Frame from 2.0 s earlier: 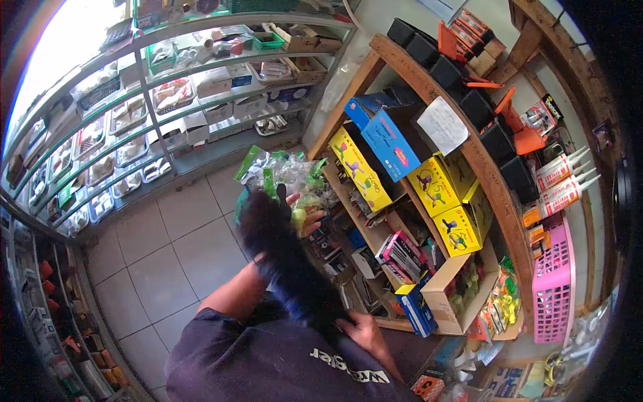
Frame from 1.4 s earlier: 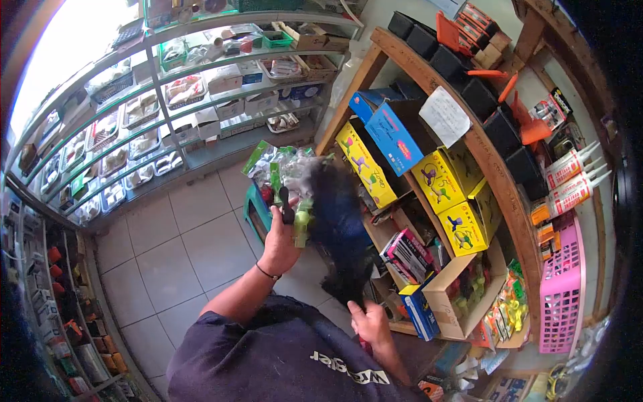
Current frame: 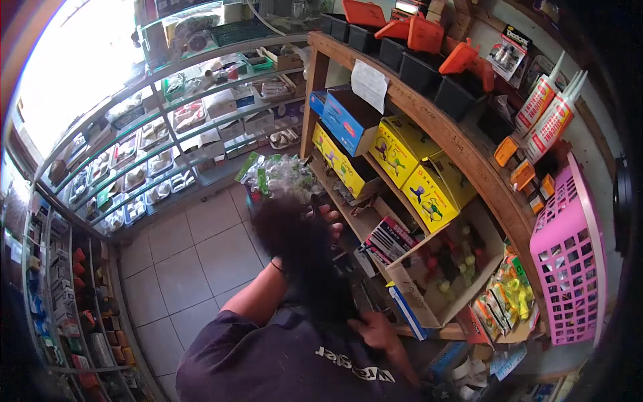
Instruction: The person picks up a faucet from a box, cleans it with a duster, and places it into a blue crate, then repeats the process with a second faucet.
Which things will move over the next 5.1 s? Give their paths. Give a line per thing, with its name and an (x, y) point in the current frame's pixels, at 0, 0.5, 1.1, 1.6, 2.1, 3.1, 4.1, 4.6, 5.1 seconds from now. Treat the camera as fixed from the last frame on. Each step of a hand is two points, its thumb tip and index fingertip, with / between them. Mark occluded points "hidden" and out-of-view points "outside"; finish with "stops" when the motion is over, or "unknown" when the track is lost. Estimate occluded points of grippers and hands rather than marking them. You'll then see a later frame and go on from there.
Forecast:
black feather duster: (309, 263) (354, 253) (326, 260) (329, 268) (357, 251) (378, 250) (357, 274) (389, 231) (402, 232)
yellow-green plastic faucet with black handle: (313, 213) (325, 229) (342, 220) (344, 217) (329, 214) (347, 236) (280, 236) (296, 256) (346, 282)
left hand: (296, 208)/(325, 205) (321, 210)/(345, 215) (329, 201)/(360, 204) (330, 195)/(363, 205) (334, 202)/(364, 211) (340, 211)/(367, 216) (268, 219)/(287, 224) (291, 248)/(298, 248) (345, 270)/(353, 266)
right hand: (353, 315)/(353, 316) (366, 317)/(366, 323) (367, 315)/(370, 324) (366, 319)/(370, 327) (368, 318)/(368, 325) (366, 320)/(364, 326) (376, 318)/(380, 314) (413, 295)/(420, 293) (415, 304)/(427, 304)

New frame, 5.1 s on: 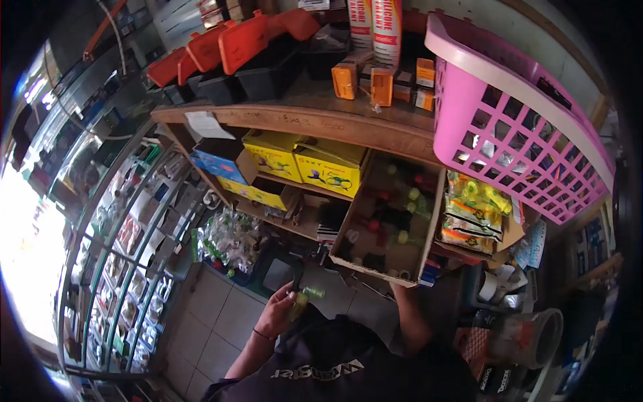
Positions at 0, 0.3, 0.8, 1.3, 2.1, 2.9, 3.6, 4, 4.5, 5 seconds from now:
yellow-green plastic faucet with black handle: (300, 299) (295, 295) (322, 238) (346, 232) (363, 202) (389, 178) (381, 178) stops
left hand: (291, 292)/(298, 282) (286, 287)/(299, 274) (313, 240)/(321, 221) (333, 225)/(354, 207) (358, 209)/(365, 196) (375, 217)/(375, 198) (343, 239)/(351, 223) (334, 245)/(340, 232) (311, 290)/(309, 295) (251, 310)/(250, 306)
right hand: (396, 265)/(406, 257) (361, 314)/(364, 305) (331, 263)/(348, 242) (340, 245)/(357, 221) (371, 221)/(379, 202) (404, 181)/(403, 176) (394, 187)/(398, 181) (399, 187)/(406, 174) (337, 329)/(339, 325) (291, 294)/(293, 290)

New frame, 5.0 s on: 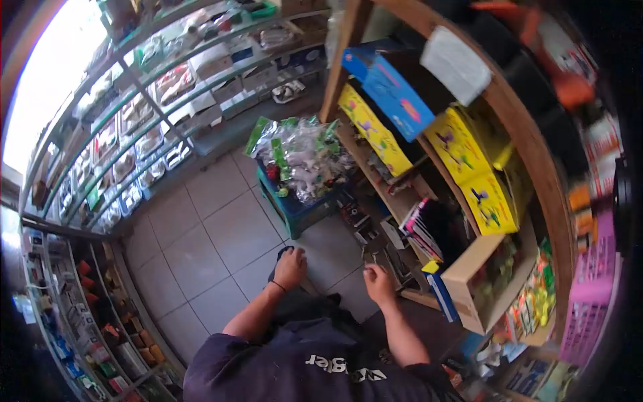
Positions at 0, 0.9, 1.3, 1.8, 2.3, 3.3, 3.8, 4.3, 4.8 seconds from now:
black feather duster: (440, 221) (440, 221) (440, 221) (440, 221) (440, 221) (389, 292) (414, 287) (398, 308) (389, 333)
yellow-green plastic faucet with black handle: (283, 192) (280, 190) (280, 186) (348, 214) (408, 279) (337, 265) (380, 272) (395, 279) (411, 286)
left hand: (305, 260)/(304, 254) (277, 195)/(277, 192) (279, 187)/(277, 186) (329, 204)/(334, 193) (407, 286)/(409, 283) (330, 258)/(350, 252) (368, 261)/(394, 249) (382, 270)/(413, 258) (391, 268)/(428, 257)
right hand: (366, 271)/(368, 267) (286, 189)/(284, 186) (287, 187)/(282, 181) (340, 218)/(346, 211) (409, 289)/(405, 282) (405, 333)/(399, 327) (411, 342)/(403, 344) (418, 348)/(411, 348) (419, 356)/(416, 352)

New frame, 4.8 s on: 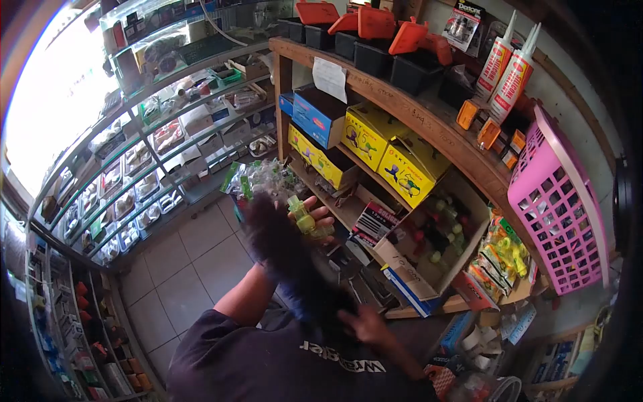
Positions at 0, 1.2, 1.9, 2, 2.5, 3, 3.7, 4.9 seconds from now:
black feather duster: (299, 271) (356, 233) (319, 257) (317, 261) (332, 260) (325, 251) (243, 181) (253, 177)
yellow-green plastic faucet with black handle: (305, 222) (318, 225) hidden hidden hidden hidden hidden (235, 161)
left hand: (280, 202)/(315, 199) (288, 199)/(326, 201) (305, 221)/(327, 222) (305, 228)/(325, 229) (302, 233)/(316, 236) (294, 220)/(310, 221) (230, 160)/(251, 156) (222, 142)/(248, 141)
right hand: (345, 307)/(343, 306) (357, 303)/(351, 304) (352, 306)/(349, 308) (349, 309)/(347, 314) (356, 312)/(359, 324) (347, 301)/(352, 318) (262, 229)/(264, 247) (260, 247)/(257, 263)

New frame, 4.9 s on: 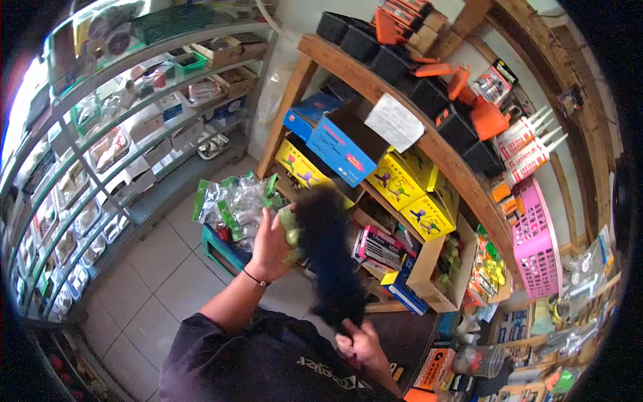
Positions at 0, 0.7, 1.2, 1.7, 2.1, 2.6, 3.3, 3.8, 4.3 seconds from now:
black feather duster: (330, 257) (293, 269) (327, 275) (400, 270) (388, 308) (396, 290) (391, 261) (405, 245) (404, 246)
yellow-green plastic faucet with black handle: (292, 234) hidden hidden (380, 272) (389, 279) (369, 288) (339, 301) (371, 310) (451, 304)
left hand: (266, 206)/(300, 200) (236, 212)/(274, 202) (269, 229)/(307, 220) (354, 256)/(385, 249) (376, 275)/(390, 257) (369, 277)/(380, 261) (331, 291)/(335, 288) (370, 293)/(368, 294) (455, 303)/(447, 292)
right hand: (343, 325)/(340, 338) (329, 320)/(325, 313) (352, 321)/(350, 327) (399, 318)/(387, 321) (409, 320)/(405, 325) (407, 321)/(397, 316) (400, 298)/(400, 294) (408, 295)/(411, 292) (453, 332)/(446, 322)

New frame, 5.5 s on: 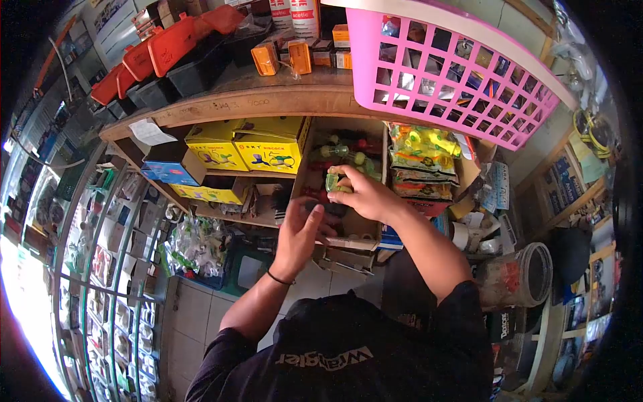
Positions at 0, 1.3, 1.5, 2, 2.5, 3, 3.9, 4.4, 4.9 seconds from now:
yellow-green plastic faucet with black handle: (337, 185) (343, 204) (354, 199) stops
red plastic faucet: (189, 273) (189, 273) (189, 273) (189, 273) (189, 273) (189, 273) (183, 273) (193, 271) (250, 269)
left hand: (320, 209)/(322, 206) (322, 242)/(326, 232) (319, 235)/(324, 229) (322, 224)/(320, 218) (255, 261)/(252, 254) (183, 286)/(180, 282) (191, 313)/(192, 311) (180, 266)/(193, 263) (245, 254)/(257, 260)
right hand: (331, 194)/(332, 172) (346, 206)/(340, 189) (358, 206)/(360, 195) (355, 229)/(351, 221) (303, 279)/(301, 274) (197, 265)/(196, 262) (187, 278)/(188, 275) (201, 277)/(202, 276) (329, 261)/(335, 255)

